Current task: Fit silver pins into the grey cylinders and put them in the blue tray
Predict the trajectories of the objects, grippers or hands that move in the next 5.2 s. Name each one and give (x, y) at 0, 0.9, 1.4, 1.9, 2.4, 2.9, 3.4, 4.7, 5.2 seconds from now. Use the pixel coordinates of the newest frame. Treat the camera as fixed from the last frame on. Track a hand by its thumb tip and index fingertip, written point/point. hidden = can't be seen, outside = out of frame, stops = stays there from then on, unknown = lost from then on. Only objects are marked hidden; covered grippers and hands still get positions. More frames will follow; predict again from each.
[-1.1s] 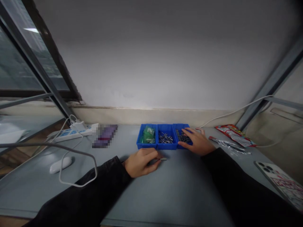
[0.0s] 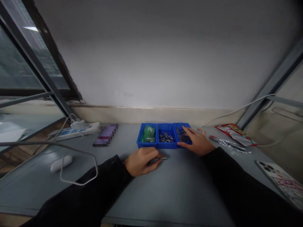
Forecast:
left hand: (159, 162)/(163, 160) (159, 160)/(162, 158) (159, 159)/(161, 157) (161, 162)/(162, 160) (160, 160)/(162, 158) (161, 162)/(162, 159) (161, 161)/(163, 158) (158, 155)/(152, 153) (155, 156)/(153, 153)
right hand: (178, 142)/(182, 127) (165, 157)/(164, 155) (163, 158)/(164, 154) (165, 157)/(166, 157) (164, 157)/(165, 156) (164, 157)/(165, 160) (163, 157)/(165, 156) (187, 130)/(187, 129) (183, 126)/(181, 124)

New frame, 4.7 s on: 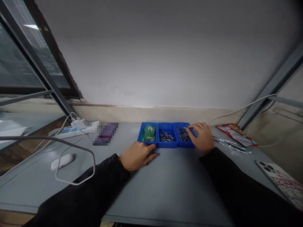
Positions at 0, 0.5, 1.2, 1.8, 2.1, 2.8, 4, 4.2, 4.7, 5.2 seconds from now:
left hand: (158, 155)/(152, 152) (155, 156)/(153, 152) (156, 157)/(154, 156) (161, 163)/(160, 160) (159, 164)/(158, 159) (156, 161)/(160, 154) (157, 161)/(161, 155) (157, 160)/(161, 155) (158, 162)/(161, 155) (159, 162)/(161, 155)
right hand: (187, 129)/(187, 129) (183, 126)/(182, 124) (163, 160)/(162, 162) (163, 161)/(163, 163) (164, 160)/(162, 162) (157, 165)/(155, 159) (159, 165)/(157, 161) stops

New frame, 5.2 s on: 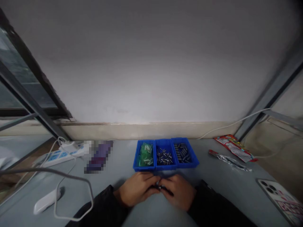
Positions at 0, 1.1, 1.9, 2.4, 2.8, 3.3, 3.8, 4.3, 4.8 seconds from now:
small grey metal cylinder: (159, 187) (157, 185) (157, 182) (159, 183) (161, 181) (162, 180) hidden hidden hidden
right hand: (162, 191)/(158, 187) (160, 192)/(157, 185) (163, 185)/(160, 183) (160, 183)/(161, 183) (161, 183)/(160, 182) (164, 180)/(164, 180) (188, 149)/(187, 145) (171, 179)/(166, 181) (159, 201)/(164, 198)

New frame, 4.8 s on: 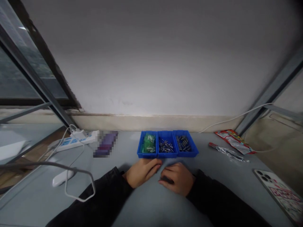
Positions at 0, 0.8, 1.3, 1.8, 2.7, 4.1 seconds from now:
right hand: (159, 181)/(163, 179) (159, 172)/(165, 177) (161, 171)/(163, 172) (162, 169)/(160, 167) (163, 166)/(162, 166) (163, 167)/(162, 167)

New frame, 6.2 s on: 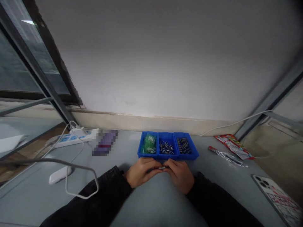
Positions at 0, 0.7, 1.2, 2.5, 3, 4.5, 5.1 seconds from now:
small grey metal cylinder: (162, 168) (162, 168) (169, 162) hidden hidden hidden hidden
right hand: (164, 168)/(164, 169) (164, 168)/(165, 169) (172, 162)/(171, 161) (174, 162)/(171, 162) (163, 173)/(161, 174) (165, 169)/(165, 168) (164, 169)/(165, 168)

